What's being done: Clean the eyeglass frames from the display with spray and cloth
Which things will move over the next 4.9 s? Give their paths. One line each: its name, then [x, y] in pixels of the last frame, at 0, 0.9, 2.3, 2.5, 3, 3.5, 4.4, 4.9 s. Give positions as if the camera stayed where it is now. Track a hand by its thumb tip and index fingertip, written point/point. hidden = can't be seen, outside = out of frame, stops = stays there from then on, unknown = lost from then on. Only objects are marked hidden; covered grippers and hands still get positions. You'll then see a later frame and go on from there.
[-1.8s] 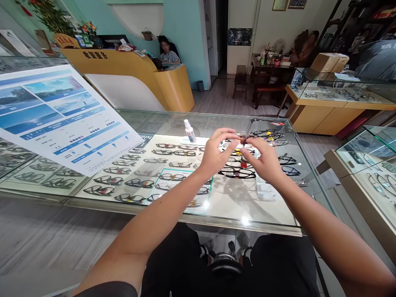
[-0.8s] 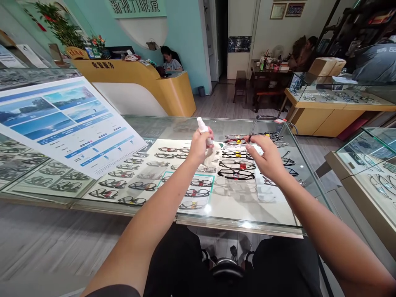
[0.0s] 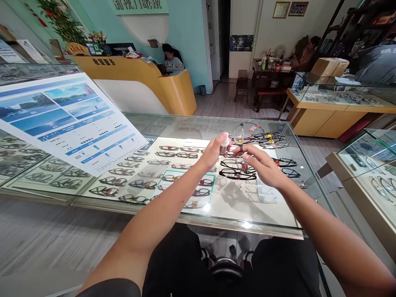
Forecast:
thin dark-rimmed eyeglasses: [241, 144] [252, 137] [254, 137] [255, 135] [255, 136] [255, 137] [254, 139] [258, 137]
small white spray bottle: [225, 144] [235, 149] [189, 131] stops
beige cleaning cloth: [212, 154] [212, 154] [212, 154] [212, 154] [213, 154] [212, 156] [235, 150] [241, 153]
left hand: [227, 131]/[230, 147] [242, 145]/[234, 156] [193, 133]/[184, 125] [199, 128]/[190, 115] [219, 146]/[213, 147] [221, 151]/[211, 150] [239, 142]/[228, 146] [246, 152]/[235, 152]
right hand: [242, 155]/[232, 154] [251, 144]/[242, 140] [254, 143]/[245, 140] [255, 142]/[246, 139] [254, 143]/[245, 139] [255, 143]/[245, 141] [254, 143]/[246, 139] [257, 140]/[249, 138]

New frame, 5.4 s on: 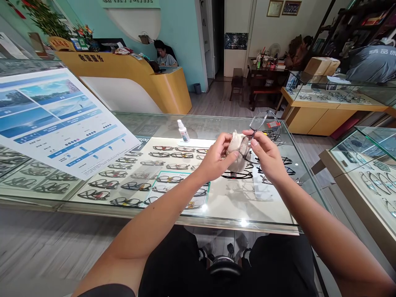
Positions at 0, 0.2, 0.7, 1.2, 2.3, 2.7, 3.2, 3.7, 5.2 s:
thin dark-rimmed eyeglasses: [252, 135] [253, 135] [251, 135] [249, 137] [250, 140] [249, 140] [251, 139] [249, 140] [243, 145]
beige cleaning cloth: [238, 150] [237, 150] [239, 149] [239, 155] [238, 160] [236, 158] [238, 155] [238, 160] [235, 157]
left hand: [242, 152]/[235, 146] [240, 147]/[236, 141] [241, 149]/[237, 153] [242, 150]/[237, 145] [245, 153]/[247, 157] [246, 161]/[246, 155] [245, 159]/[246, 158] [246, 163]/[244, 162] [242, 144]/[243, 152]
right hand: [251, 141]/[243, 136] [251, 142]/[243, 136] [248, 144]/[241, 137] [247, 146]/[238, 139] [248, 147]/[239, 141] [246, 148]/[237, 140] [249, 146]/[239, 139] [247, 148]/[236, 142] [243, 148]/[238, 159]

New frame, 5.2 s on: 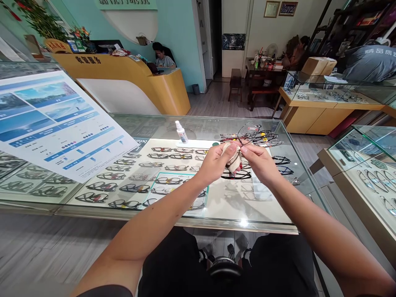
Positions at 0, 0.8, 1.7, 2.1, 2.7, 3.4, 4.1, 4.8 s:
beige cleaning cloth: [233, 158] [238, 158] [234, 157] [237, 157] [236, 159] [237, 156] [236, 156] [224, 148]
left hand: [239, 144]/[241, 152] [248, 163]/[246, 159] [242, 150]/[243, 154] [245, 160]/[245, 161] [242, 160]/[240, 165] [246, 160]/[246, 152] [244, 156]/[244, 153] [221, 131]/[230, 139]
right hand: [240, 149]/[236, 160] [245, 144]/[234, 147] [242, 149]/[237, 162] [246, 144]/[235, 147] [245, 147]/[235, 149] [246, 144]/[236, 148] [245, 145]/[239, 154] [247, 143]/[236, 146]

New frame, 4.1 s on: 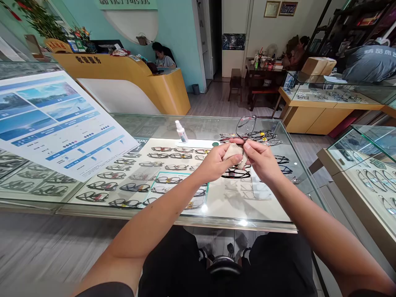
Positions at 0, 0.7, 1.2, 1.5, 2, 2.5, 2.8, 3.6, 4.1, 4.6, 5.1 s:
thin dark-rimmed eyeglasses: [244, 140] [243, 139] [234, 149] [236, 149] [236, 150] [232, 153] [237, 149] [231, 153] [243, 140] [246, 142] [243, 149]
beige cleaning cloth: [235, 155] [224, 147] [224, 146] [225, 146] [227, 144] [223, 150] [226, 146] [224, 143] [205, 139] hidden hidden
left hand: [243, 155]/[243, 152] [221, 130]/[230, 138] [226, 133]/[230, 146] [231, 139]/[233, 143] [239, 152]/[234, 142] [226, 133]/[227, 147] [233, 144]/[233, 140] [234, 142]/[229, 142] [202, 118]/[199, 136] [221, 141]/[215, 130] [240, 160]/[232, 134]
right hand: [244, 144]/[239, 153] [247, 142]/[236, 145] [235, 155]/[226, 159] [236, 155]/[226, 159] [236, 154]/[227, 160] [233, 157]/[223, 163] [240, 150]/[232, 156] [232, 156]/[225, 161] [248, 143]/[241, 148] [250, 141]/[246, 151] [249, 148]/[246, 160]

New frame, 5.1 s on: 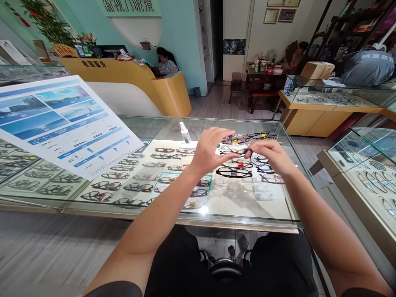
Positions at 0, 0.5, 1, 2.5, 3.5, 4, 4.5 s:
thin dark-rimmed eyeglasses: [246, 148] [239, 133] [238, 120] [264, 78] [274, 86] [278, 83] [254, 75]
left hand: [243, 159]/[235, 134] [233, 146]/[213, 125] [230, 136]/[208, 106] [256, 92]/[235, 69] [267, 104]/[241, 76] [271, 104]/[241, 67] [245, 96]/[221, 65]
right hand: [251, 148]/[248, 159] [250, 148]/[259, 126] [253, 139]/[265, 109] [286, 98]/[297, 75] [292, 103]/[296, 81] [294, 107]/[306, 79] [286, 86]/[285, 64]

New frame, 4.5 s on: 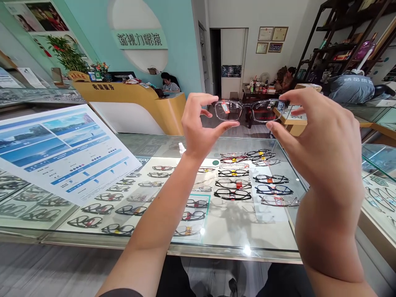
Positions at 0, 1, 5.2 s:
thin dark-rimmed eyeglasses: [247, 109] [243, 110] [236, 152]
left hand: [240, 125]/[218, 99] [235, 121]/[223, 107] [236, 166]/[221, 146]
right hand: [276, 120]/[274, 101] [267, 118]/[269, 104] [330, 139]/[307, 141]

